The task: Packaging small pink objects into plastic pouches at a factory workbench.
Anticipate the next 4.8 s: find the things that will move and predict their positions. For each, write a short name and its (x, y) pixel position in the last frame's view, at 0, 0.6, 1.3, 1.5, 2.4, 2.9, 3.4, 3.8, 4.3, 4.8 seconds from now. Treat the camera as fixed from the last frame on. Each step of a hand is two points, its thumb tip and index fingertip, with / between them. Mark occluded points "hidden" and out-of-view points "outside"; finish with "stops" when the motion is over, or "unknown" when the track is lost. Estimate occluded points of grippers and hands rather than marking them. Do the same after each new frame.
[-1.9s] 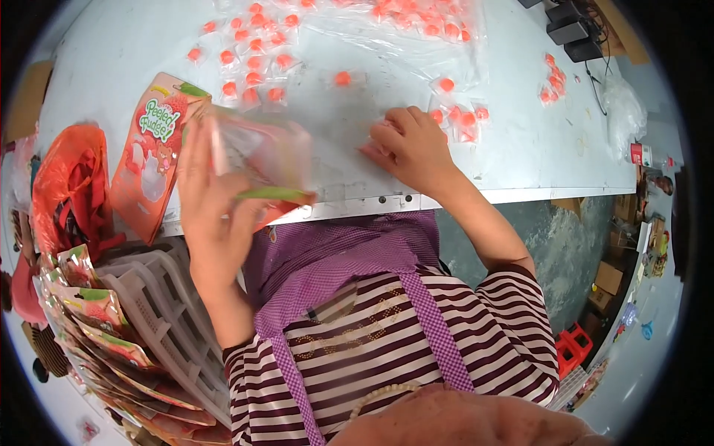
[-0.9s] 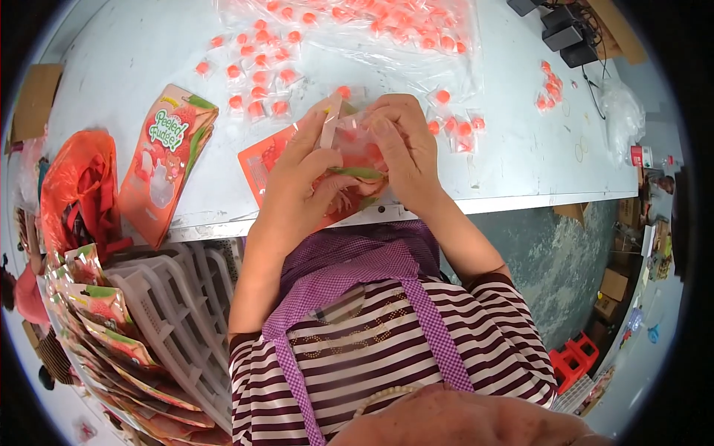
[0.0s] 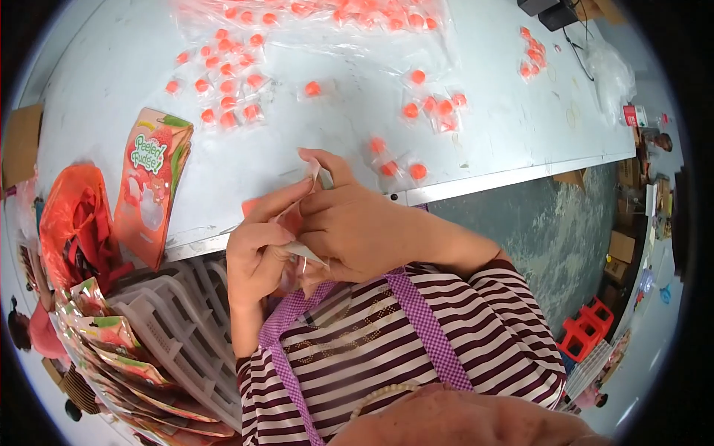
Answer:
pink printed candy pouch: (292, 229) (299, 213) (323, 162) (322, 159) (298, 168) (285, 230) (264, 263) (258, 182) (264, 201) (268, 207)
handful of wrapped pink candies: (433, 107) (408, 117) (412, 120) (443, 105) (306, 171) hidden hidden hidden hidden hidden
left hand: (283, 234)/(279, 231) (281, 240)/(273, 229) (323, 188)/(321, 180) (344, 177)/(336, 171) (323, 173)/(316, 174) (286, 242)/(283, 258) (226, 302)/(226, 290) (240, 236)/(208, 199) (224, 224)/(215, 216) (236, 230)/(218, 225)
right hand: (314, 288)/(310, 248) (381, 155)/(386, 108) (401, 109)/(407, 106) (437, 81)/(434, 71) (365, 164)/(337, 132) (334, 252)/(317, 233) (305, 238)/(288, 153) (300, 163)/(304, 151) (316, 136)/(317, 134) (305, 166)/(311, 131)

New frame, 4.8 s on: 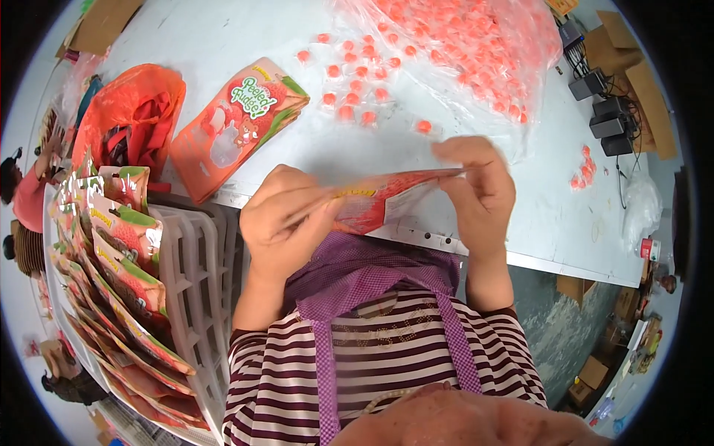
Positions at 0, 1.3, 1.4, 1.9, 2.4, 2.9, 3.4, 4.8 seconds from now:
pink printed candy pouch: (374, 198) (342, 274) (271, 290) (138, 405) (142, 403) (142, 403) hidden hidden
pink printed candy pouch: (239, 125) (239, 125) (239, 125) (239, 125) (239, 125) (239, 125) (275, 136) (284, 150)
left hand: (336, 204)/(329, 190) (300, 311)/(306, 267) (231, 344)/(235, 304) (132, 416)/(123, 416) (236, 375)/(195, 356) (290, 139)/(269, 112) (274, 174)/(273, 168) (296, 185)/(316, 174)
right hand: (433, 181)/(444, 159) (408, 239)/(400, 208) (410, 203)/(394, 163) (395, 157)/(377, 144) (367, 129)/(354, 119) (363, 123)/(358, 115) (340, 131)/(332, 139) (338, 170)/(336, 157)

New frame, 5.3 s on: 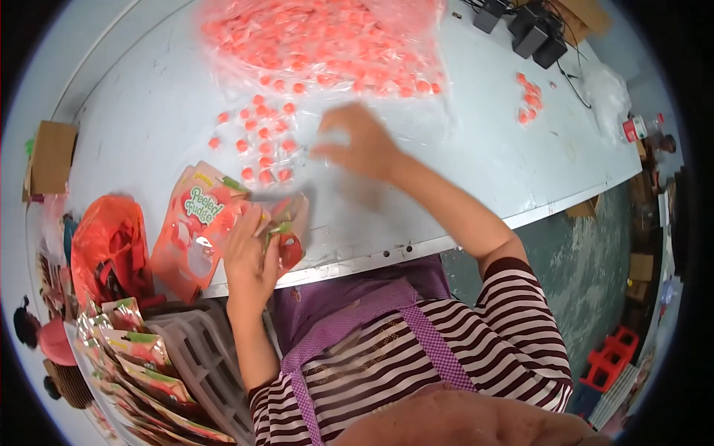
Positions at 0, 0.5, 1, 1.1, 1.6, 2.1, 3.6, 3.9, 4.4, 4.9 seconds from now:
pink printed candy pouch: (262, 232) (245, 224) stops
handful of wrapped pink candies: hidden hidden hidden hidden hidden hidden (372, 144) (374, 147) (365, 142) (383, 169)
left hand: (271, 243)/(264, 234) (270, 220)/(262, 220) (269, 219)/(261, 219) (268, 220)/(261, 220) (269, 220)/(260, 223) (269, 219)/(260, 224) (270, 220)/(262, 221) (269, 221)/(261, 224) (269, 220)/(261, 220) (270, 221)/(262, 217)
right hand: (316, 153)/(322, 132) (349, 139)/(344, 129) (386, 196)/(379, 177) (373, 208)/(366, 185) (370, 227)/(362, 212) (381, 195)/(373, 170) (388, 174)/(386, 147) (379, 172)/(382, 140) (352, 166)/(346, 132) (359, 124)/(358, 102)

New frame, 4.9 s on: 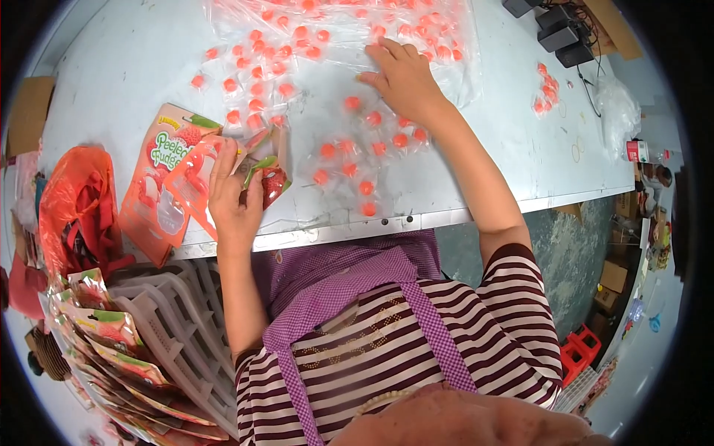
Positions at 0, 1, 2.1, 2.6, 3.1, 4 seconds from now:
pink printed candy pouch: (229, 178) hidden (228, 180) (229, 179) (243, 176) (262, 176)
handful of wrapped pink candies: (387, 129) (387, 129) (383, 122) (384, 124) (381, 136) (364, 130)
right hand: (368, 76)/(369, 52) (409, 84)/(416, 62) (376, 108)/(365, 81) (374, 161)/(368, 113) (375, 161)/(373, 122) (354, 142)/(367, 136)

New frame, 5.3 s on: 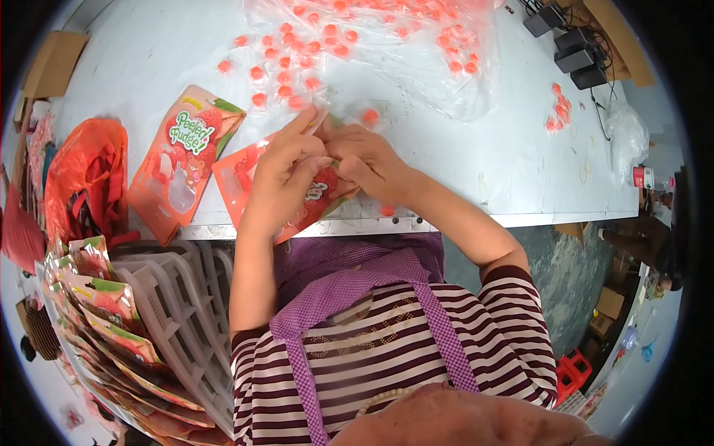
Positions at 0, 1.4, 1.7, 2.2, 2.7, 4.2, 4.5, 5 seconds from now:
pink printed candy pouch: (288, 178) (300, 181) (306, 183) (313, 179) (311, 184) (312, 176) (314, 177) (315, 171)
handful of wrapped pink candies: hidden (369, 178) (402, 151) (375, 136) (371, 149) (376, 158) (371, 159) (361, 165)
left hand: (319, 162)/(321, 154) (306, 176)/(309, 167) (327, 174)/(337, 163) (349, 174)/(349, 164) (352, 172)/(351, 166) (348, 150)/(362, 140) (349, 157)/(362, 143) (354, 147)/(358, 135)
right hand: (338, 160)/(326, 156) (360, 198)/(359, 170) (392, 152)/(396, 151) (388, 107)/(373, 107) (376, 125)/(366, 121) (386, 146)/(371, 108) (381, 175)/(381, 112) (354, 189)/(362, 156)

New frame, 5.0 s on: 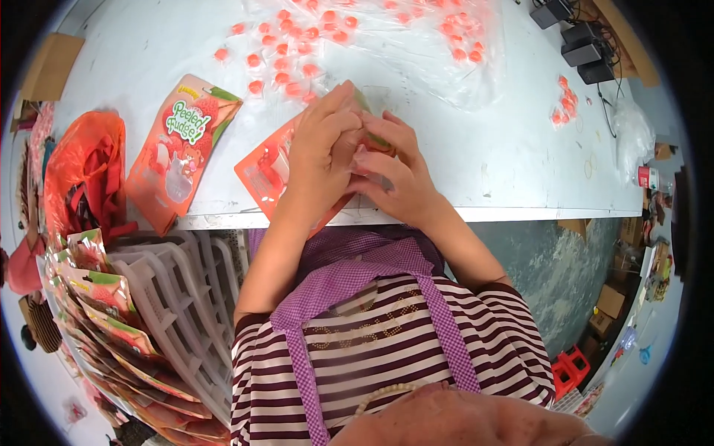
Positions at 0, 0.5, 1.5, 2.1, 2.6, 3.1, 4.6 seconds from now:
pink printed candy pouch: (312, 159) (317, 170) (304, 228) (284, 191) (289, 200) (294, 210) (309, 281)
handful of wrapped pink candies: (359, 154) (338, 138) hidden hidden hidden hidden hidden
left hand: (353, 135)/(356, 123) (334, 160)/(333, 156) (260, 236)/(266, 207) (230, 219)/(217, 212) (249, 216)/(232, 204) (266, 231)/(250, 218) (273, 304)/(262, 292)
right hand: (352, 178)/(360, 145) (367, 194)/(364, 155) (346, 167)/(334, 165) (371, 116)/(362, 119) (368, 145)/(360, 127) (334, 183)/(334, 168) (353, 250)/(345, 232)

